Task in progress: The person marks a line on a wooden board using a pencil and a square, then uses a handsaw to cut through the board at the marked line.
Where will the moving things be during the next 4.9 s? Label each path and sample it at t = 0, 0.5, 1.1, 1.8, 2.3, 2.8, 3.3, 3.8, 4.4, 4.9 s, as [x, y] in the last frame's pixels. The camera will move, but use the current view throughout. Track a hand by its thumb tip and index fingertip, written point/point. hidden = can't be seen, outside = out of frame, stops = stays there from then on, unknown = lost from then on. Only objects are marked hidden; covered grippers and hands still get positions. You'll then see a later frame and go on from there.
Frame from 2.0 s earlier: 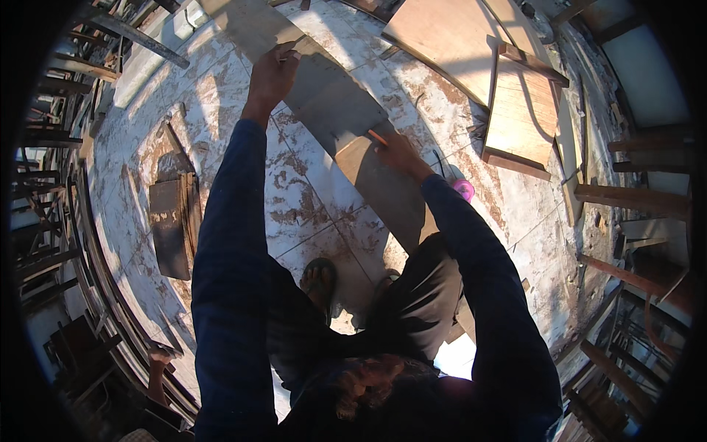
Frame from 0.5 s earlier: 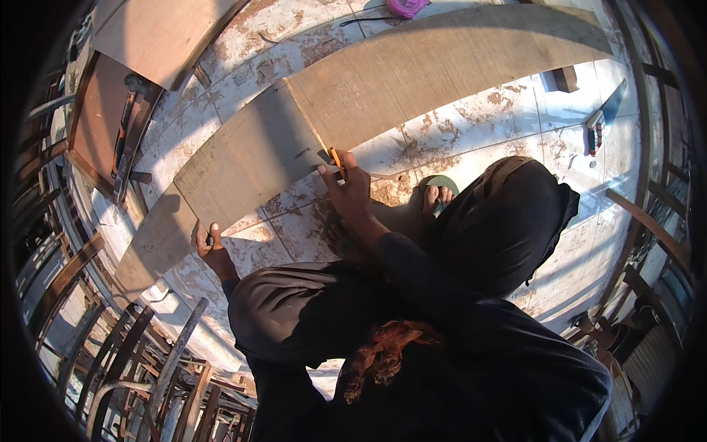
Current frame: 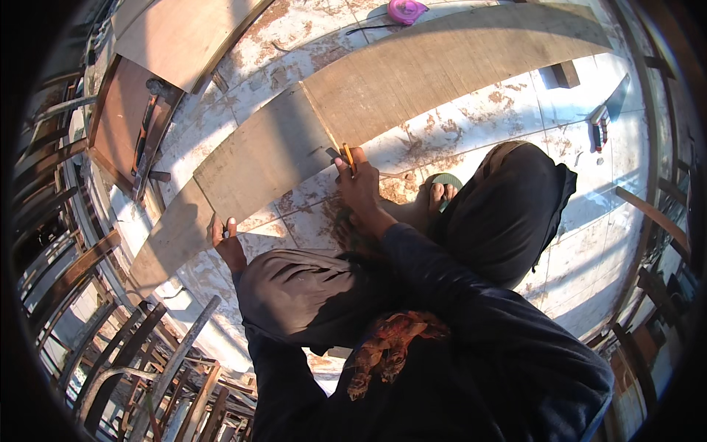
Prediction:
orange pencil: [349, 158] [350, 160] [352, 157] [369, 121] [208, 193] [217, 211] [194, 199] [176, 100] [357, 113] [236, 204]
short plywood template: [265, 155] [263, 156] [267, 154] [258, 162] [262, 165] [264, 160] [269, 163] [265, 158] [262, 155] [192, 217]
left hand: [233, 219]/[219, 212] [231, 221]/[217, 212] [237, 228]/[220, 216] [258, 214]/[233, 208] [291, 185]/[276, 176] [295, 178]/[277, 169] [297, 179]/[281, 169] [299, 179]/[281, 169] [236, 207]/[221, 207] [176, 245]/[171, 250]
right hand: [339, 159]/[347, 158] [341, 161]/[346, 160] [339, 160]/[347, 156] [357, 124]/[354, 132] [199, 194]/[211, 189] [217, 218]/[219, 206] [194, 205]/[196, 192] [171, 107]/[181, 93] [352, 123]/[368, 119] [247, 214]/[238, 198]

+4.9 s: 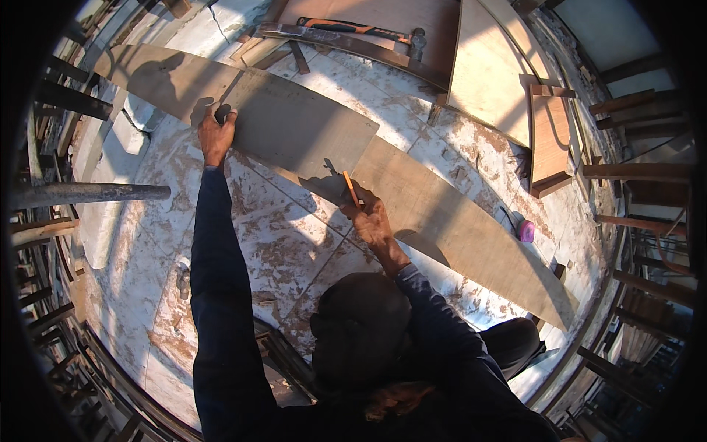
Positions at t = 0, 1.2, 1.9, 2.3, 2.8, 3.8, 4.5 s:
orange pencil: [351, 189] [343, 204] [363, 125] [233, 79] [219, 100] [362, 185] [385, 170]
short plywood template: [300, 130] [294, 135] [289, 137] [287, 140] [291, 152] [286, 131] [241, 248]
left hand: [238, 111]/[222, 103] [228, 128]/[222, 117] [302, 123]/[281, 99] [307, 126]/[285, 100] [304, 134]/[283, 108] [248, 114]/[213, 102] [214, 312]/[220, 297]
right hand: [351, 208]/[356, 187] [333, 226]/[345, 191] [366, 108]/[360, 122] [222, 85]/[235, 88] [217, 101]/[225, 94] [372, 211]/[365, 187] [374, 175]/[359, 172]

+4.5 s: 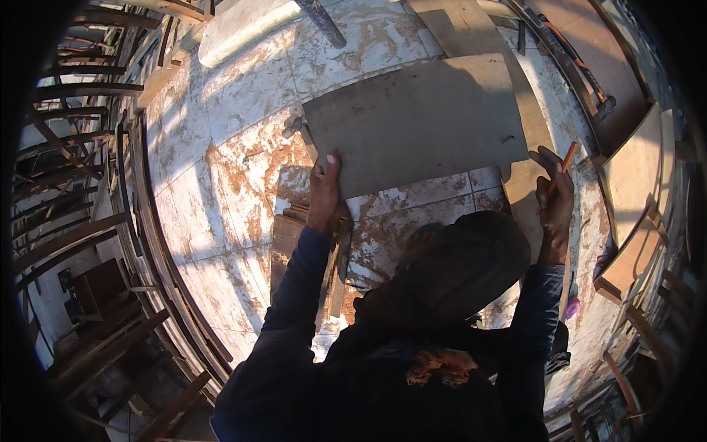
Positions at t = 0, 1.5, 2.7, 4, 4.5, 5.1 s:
orange pencil: [564, 166] [432, 394] [535, 310] [576, 298] [570, 343] [567, 338]
long plywood board: [521, 188] [521, 188] [521, 188] [521, 188] [521, 188] [525, 277]
left hand: [332, 156]/[341, 150] [560, 285]/[572, 284] [506, 330]/[508, 319] [570, 283]/[576, 290] [568, 339]/[578, 336] [555, 344]/[561, 332]
right hand: [559, 162]/[543, 151] [427, 385]/[426, 382] [561, 368]/[577, 361] [453, 403]/[452, 403] [467, 399]/[475, 404] [504, 375]/[511, 382]

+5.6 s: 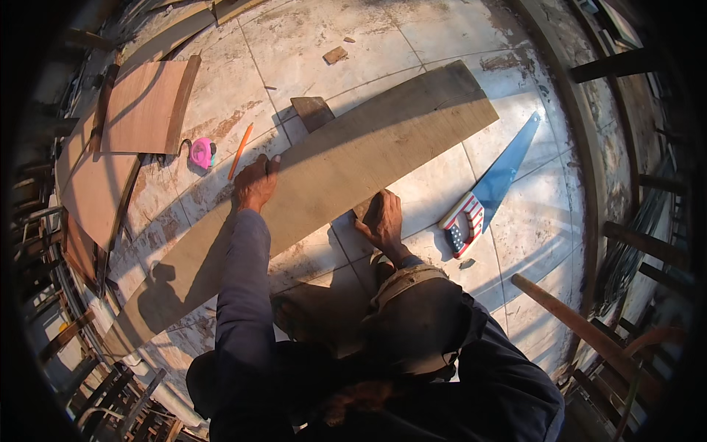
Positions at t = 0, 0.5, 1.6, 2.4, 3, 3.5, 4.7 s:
long plywood board: [287, 201] [281, 206] [262, 198] [280, 189] [247, 197] [224, 205] [269, 190]
handsaw with flag-patterned handle: [488, 191] [488, 191] [495, 181] [533, 226] [394, 167] [385, 169] [376, 188]
dark wooden block: [340, 158] [316, 167] stops
left hand: [275, 159]/[266, 165] [262, 166]/[252, 171] [318, 186]/[295, 170] [335, 170]/[310, 164] [317, 194]/[295, 166] [303, 211]/[285, 171] [299, 159]/[280, 152]
right hand: [357, 223]/[378, 189] [343, 228]/[363, 192] [451, 235]/[480, 214] [509, 294]/[526, 284] [422, 250]/[432, 217] [410, 242]/[418, 214] [410, 262]/[420, 230]

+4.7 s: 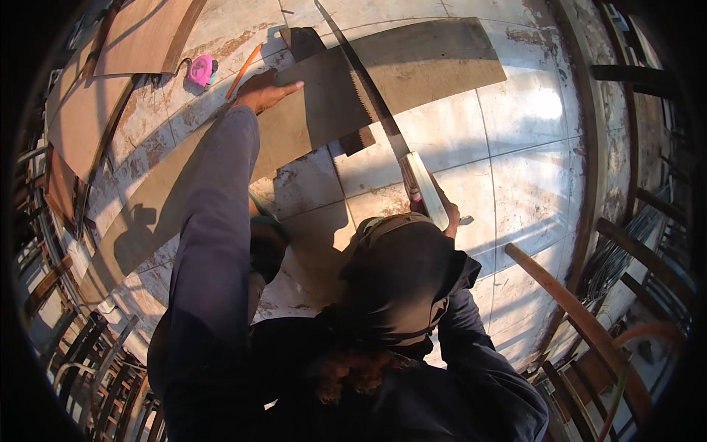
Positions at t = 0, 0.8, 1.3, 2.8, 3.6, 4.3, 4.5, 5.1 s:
handsaw with flag-patterned handle: [387, 122] [398, 142] [402, 152] [392, 144] [366, 84] [382, 131] [359, 52] [372, 104]
left hand: [309, 83]/[287, 78] [304, 88]/[288, 81] [304, 89]/[293, 81] [295, 103]/[281, 86] [298, 99]/[287, 90] [292, 102]/[276, 93] [304, 96]/[284, 86] [296, 105]/[277, 93]
right hand: [414, 203]/[429, 171] [427, 239]/[440, 204] [436, 257]/[445, 229] [422, 234]/[432, 203] [396, 165]/[405, 134] [420, 225]/[426, 192] [392, 135]/[397, 104] [405, 188]/[411, 158]

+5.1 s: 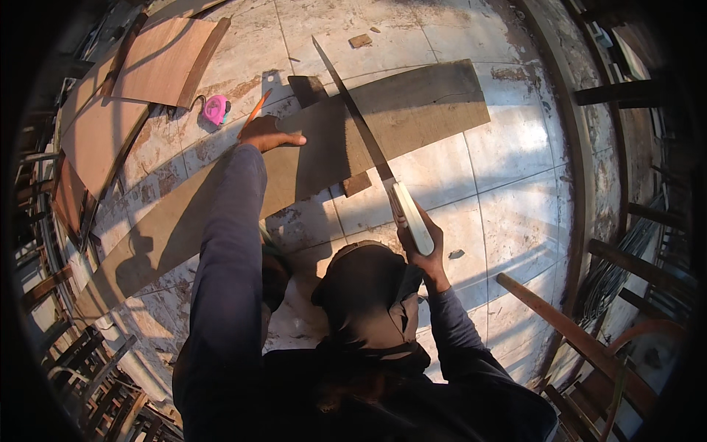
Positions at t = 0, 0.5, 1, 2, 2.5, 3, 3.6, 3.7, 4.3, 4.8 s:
handsaw with flag-patterned handle: [373, 149] [383, 165] [374, 157] [366, 135] [364, 129] [366, 143] [403, 204] [390, 199] [383, 119] [379, 124]
left hand: [304, 145]/[286, 133] [300, 143]/[282, 128] [299, 142]/[272, 126] [297, 145]/[273, 130] [299, 145]/[278, 130] [297, 144]/[277, 133] [300, 142]/[277, 133] [298, 142]/[277, 136] [311, 140]/[283, 124] [309, 140]/[287, 113]
right hand: [402, 226]/[408, 198] [410, 247]/[417, 216] [407, 239]/[413, 208] [396, 217]/[401, 189] [390, 205]/[398, 173] [395, 223]/[402, 196] [424, 291]/[433, 260] [422, 292]/[430, 261] [409, 210]/[416, 181] [407, 214]/[413, 190]

